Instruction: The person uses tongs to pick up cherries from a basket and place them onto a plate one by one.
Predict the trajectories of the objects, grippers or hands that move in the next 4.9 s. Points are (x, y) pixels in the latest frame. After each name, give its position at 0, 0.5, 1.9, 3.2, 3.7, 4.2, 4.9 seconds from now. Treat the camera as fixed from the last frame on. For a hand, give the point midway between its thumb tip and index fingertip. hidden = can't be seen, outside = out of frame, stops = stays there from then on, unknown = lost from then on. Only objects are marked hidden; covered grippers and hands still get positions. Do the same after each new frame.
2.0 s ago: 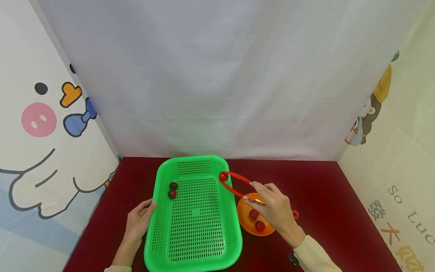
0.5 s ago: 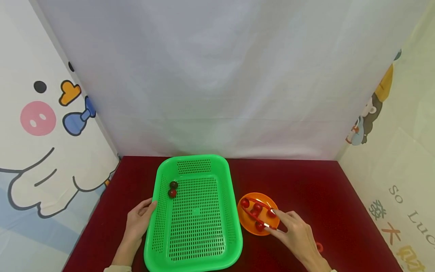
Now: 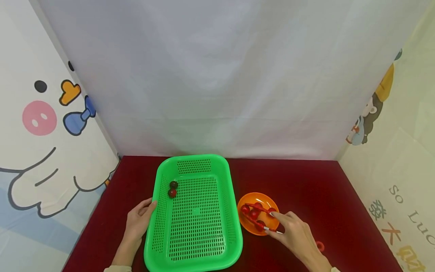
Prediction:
red kitchen tongs: (276, 223) (276, 223) (280, 208) (261, 194) (245, 188) (235, 185) (221, 183)
right hand: (262, 218) (263, 218) (266, 201) (247, 189) (232, 185) (223, 183) (210, 182)

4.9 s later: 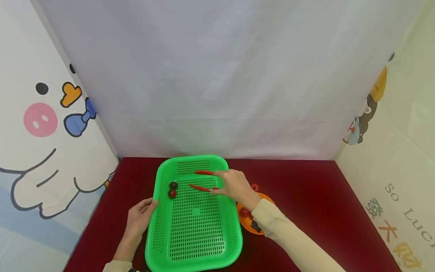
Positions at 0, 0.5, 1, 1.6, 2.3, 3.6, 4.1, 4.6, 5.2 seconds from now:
red kitchen tongs: (220, 183) (211, 184) (205, 186) (199, 190) (197, 192) (208, 189) (214, 187) (223, 189) (233, 192)
dark red cherry: (172, 194) (172, 194) (172, 194) (172, 194) (173, 193) (182, 187) (187, 184) (195, 183) (204, 182)
right hand: (210, 182) (202, 183) (196, 187) (193, 191) (190, 193) (198, 189) (203, 185) (212, 187) (223, 189)

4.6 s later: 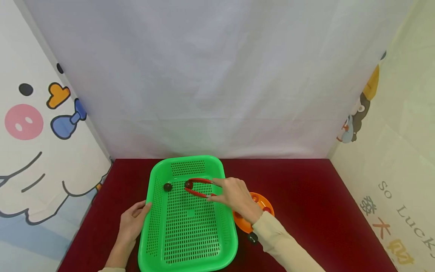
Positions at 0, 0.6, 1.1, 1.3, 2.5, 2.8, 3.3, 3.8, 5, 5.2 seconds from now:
red kitchen tongs: (217, 190) (228, 193) (238, 195) (242, 195) (267, 206) (270, 210) (272, 213) (273, 212) (274, 209) (273, 205)
dark red cherry: (189, 184) (198, 183) (206, 181) (209, 181) (236, 185) (240, 191) (243, 197) (244, 199) (241, 203) (241, 203)
right hand: (206, 188) (218, 190) (227, 191) (231, 192) (255, 201) (258, 204) (259, 207) (260, 206) (260, 203) (259, 199)

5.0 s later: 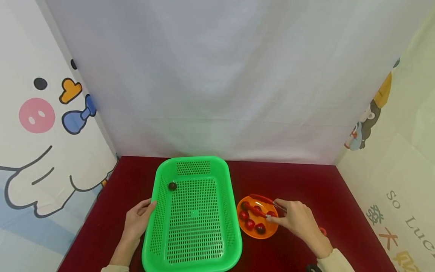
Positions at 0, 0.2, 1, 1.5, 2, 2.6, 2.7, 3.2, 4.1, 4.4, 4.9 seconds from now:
red kitchen tongs: (279, 213) (278, 209) (267, 197) (258, 193) (248, 190) (238, 186) (236, 186) (228, 184) (216, 184) (211, 184) (206, 185)
right hand: (265, 206) (264, 203) (254, 192) (246, 190) (236, 186) (227, 183) (225, 183) (217, 184) (206, 184) (201, 183) (196, 185)

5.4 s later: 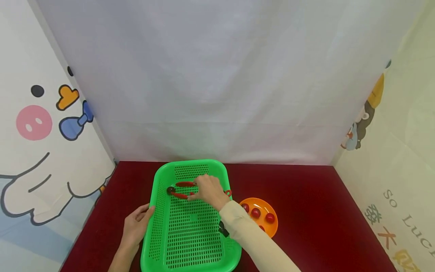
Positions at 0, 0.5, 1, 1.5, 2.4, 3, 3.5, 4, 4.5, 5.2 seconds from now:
red kitchen tongs: (198, 191) (195, 193) (195, 192) (196, 196) (205, 190) (213, 193) (221, 196) (231, 200) (241, 205) (254, 210)
blackish cherry: (171, 190) (171, 190) (171, 189) (170, 192) (178, 185) (184, 185) (190, 185) (198, 186) (208, 188) (222, 189)
right hand: (190, 190) (188, 195) (186, 190) (186, 193) (195, 190) (204, 190) (211, 192) (221, 197) (230, 201) (244, 205)

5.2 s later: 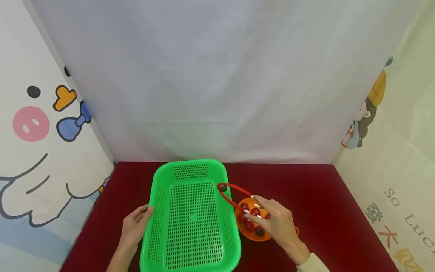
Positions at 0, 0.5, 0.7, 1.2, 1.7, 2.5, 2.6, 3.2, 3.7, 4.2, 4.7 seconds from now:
red kitchen tongs: (255, 208) (267, 212) (271, 215) (283, 227) (290, 235) (295, 234) (295, 233) (297, 233) (306, 228) (315, 225) (321, 227)
blackish cherry: (222, 187) (233, 190) (239, 192) (249, 203) (256, 212) (261, 218) stops
right hand: (244, 203) (256, 207) (261, 210) (271, 220) (276, 227) (279, 227) (279, 227) (280, 227) (289, 220) (299, 215) (305, 217)

